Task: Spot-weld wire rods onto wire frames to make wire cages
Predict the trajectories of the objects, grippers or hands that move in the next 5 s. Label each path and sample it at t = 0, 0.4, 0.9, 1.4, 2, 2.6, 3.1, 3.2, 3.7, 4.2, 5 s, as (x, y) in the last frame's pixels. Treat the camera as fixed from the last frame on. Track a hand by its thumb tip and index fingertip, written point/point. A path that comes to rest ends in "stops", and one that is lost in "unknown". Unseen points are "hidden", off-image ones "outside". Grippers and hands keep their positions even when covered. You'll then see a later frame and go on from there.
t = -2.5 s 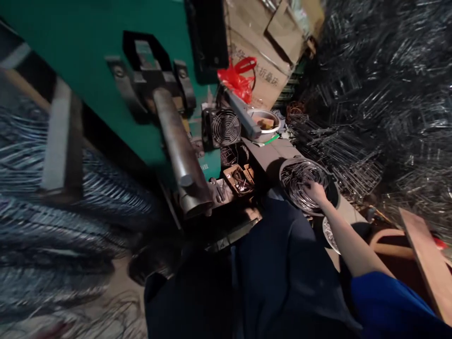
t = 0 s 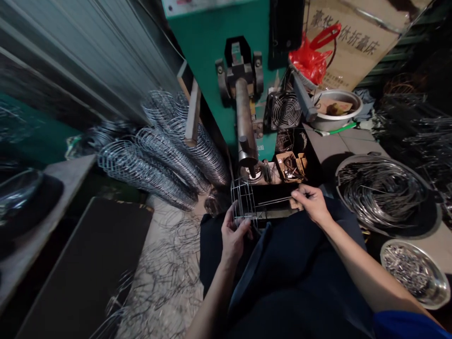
round wire basket frame: (244, 202) (243, 197) (244, 192) (244, 187) (241, 181) (248, 185) (241, 193) (241, 196) (246, 197) (244, 196) (244, 189)
curved wire rod: (279, 188) (266, 190) (267, 182) (267, 180) (267, 177) (273, 177) (272, 189) (274, 192) (276, 195) (268, 192) (269, 184)
curved wire rod: hidden hidden hidden hidden hidden hidden (372, 179) (372, 170) (275, 180) (267, 182) (269, 175)
left hand: (249, 219)/(237, 202) (248, 207)/(236, 193) (247, 196)/(236, 184) (248, 190)/(236, 179) (251, 189)/(238, 178) (255, 188)/(242, 180) (249, 208)/(234, 195) (250, 211)/(235, 196) (252, 214)/(239, 199) (250, 209)/(238, 197) (251, 200)/(239, 189)

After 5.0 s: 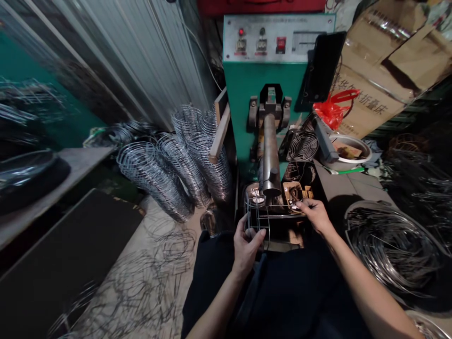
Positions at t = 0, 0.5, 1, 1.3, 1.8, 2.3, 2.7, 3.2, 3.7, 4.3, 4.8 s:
round wire basket frame: (257, 217) (255, 232) (247, 276) (251, 241) (256, 221) (258, 222) (258, 221) (260, 221) (258, 217) (258, 205) (261, 239)
curved wire rod: (284, 217) (287, 221) (284, 276) (280, 242) (282, 220) (284, 217) (283, 216) (285, 218) (281, 215) (280, 209) (293, 241)
curved wire rod: (282, 206) (286, 212) (283, 265) (280, 234) (280, 213) (282, 209) (282, 209) (284, 211) (281, 209) (279, 199) (290, 220)
left hand: (264, 230)/(250, 215) (260, 248)/(247, 224) (250, 293)/(243, 267) (254, 256)/(245, 235) (260, 229)/(247, 213) (262, 225)/(249, 208) (262, 222)/(250, 206) (262, 223)/(251, 208) (259, 220)/(249, 206) (260, 211)/(249, 199) (260, 242)/(258, 232)
right hand: (297, 203)/(311, 213) (309, 220)/(310, 227) (298, 263)/(298, 258) (301, 232)/(308, 239) (296, 206)/(305, 213) (297, 201)/(307, 209) (296, 200)/(307, 207) (304, 205)/(306, 211) (290, 205)/(299, 213) (289, 198)/(298, 207) (321, 221)/(317, 215)

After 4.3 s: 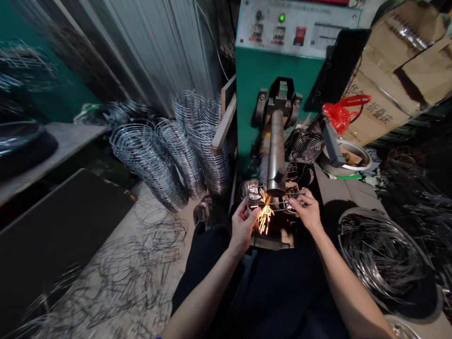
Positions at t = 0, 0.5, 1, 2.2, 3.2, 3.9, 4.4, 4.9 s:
round wire basket frame: (257, 202) (257, 237) (275, 338) (273, 313) (277, 314) (282, 277) (269, 250) (256, 236)
curved wire rod: (280, 208) (289, 242) hidden (274, 217) (274, 213) (293, 248) (306, 273) (285, 245)
curved wire rod: (280, 198) (288, 221) (269, 243) (271, 208) (270, 206) (293, 233) (309, 251) (286, 234)
left hand: (259, 208)/(248, 195) (257, 240)/(254, 230) (257, 250)/(259, 242) (253, 212)/(254, 217) (251, 210)/(252, 216) (244, 282)/(251, 263) (271, 282)/(255, 268) (266, 273)/(249, 270)
right hand: (290, 198)/(297, 207) (319, 224)/(315, 217) (278, 248)/(276, 245) (282, 212)/(278, 213) (280, 210)/(277, 215) (318, 251)/(308, 244) outside (391, 296)/(390, 292)

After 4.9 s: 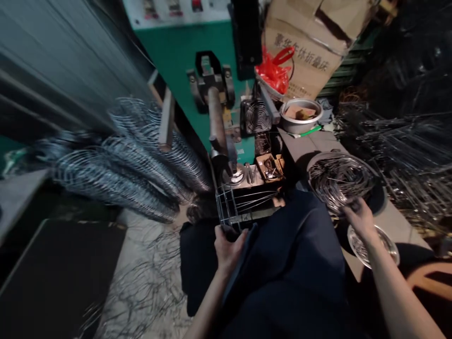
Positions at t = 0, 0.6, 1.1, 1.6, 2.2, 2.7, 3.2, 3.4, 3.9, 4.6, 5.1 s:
round wire basket frame: (227, 207) (215, 209) (208, 201) (204, 199) (200, 193) (214, 212) (232, 229) (229, 219) (232, 215) (219, 211) (218, 210)
curved wire rod: (254, 203) (237, 207) (230, 197) (226, 195) (224, 191) (247, 186) (254, 195) (257, 199) (263, 207) (251, 205) (248, 201)
curved wire rod: (253, 195) (233, 193) (225, 185) (221, 185) (222, 182) (245, 183) (252, 188) (255, 190) (260, 194) (250, 191) (247, 192)
small metal piece: (346, 204) (241, 190) (231, 182) (226, 179) (232, 176) hidden hidden hidden hidden hidden hidden
left hand: (243, 230)/(230, 234) (232, 227)/(217, 234) (227, 218)/(213, 224) (223, 214)/(209, 222) (218, 208)/(205, 215) (215, 225)/(207, 225) (193, 252)/(223, 232) (245, 246)/(229, 234) (238, 234)/(222, 223) (230, 230)/(211, 217) (231, 229)/(210, 216)
right hand: (341, 207)/(342, 205) (248, 197)/(239, 198) (237, 187)/(230, 188) (232, 183)/(221, 184) (236, 174)/(237, 178) (270, 178)/(271, 180) (263, 226)/(258, 228) (261, 236)/(253, 228) (352, 241)/(353, 242) (358, 242)/(358, 244) (279, 192)/(274, 189)

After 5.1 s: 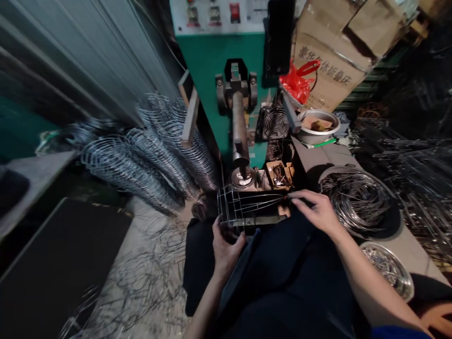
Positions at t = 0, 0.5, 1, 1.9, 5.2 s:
round wire basket frame: (231, 210) (222, 207) (217, 199) (215, 195) hidden
curved wire rod: (261, 205) (246, 206) (238, 198) (239, 194) hidden
curved wire rod: (261, 196) (244, 193) (236, 186) (237, 183) hidden
small metal piece: (288, 196) (254, 193) (245, 183) (250, 177) hidden
left hand: (242, 231)/(223, 215) (236, 226)/(216, 212) (230, 218)/(211, 205) (229, 209)/(209, 198) unknown
right hand: (296, 200)/(290, 196) (260, 199)/(250, 195) (250, 189)/(241, 188) (251, 178)/(252, 181) unknown

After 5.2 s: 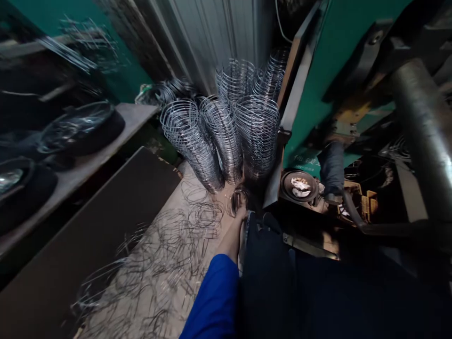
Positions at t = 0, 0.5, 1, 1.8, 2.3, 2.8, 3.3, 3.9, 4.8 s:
round wire basket frame: hidden hidden hidden (337, 261) (347, 258) (345, 248) (347, 239) (348, 234) (349, 231)
curved wire rod: hidden hidden outside (426, 298) (399, 280) (382, 253) (374, 236) (375, 232) (394, 235)

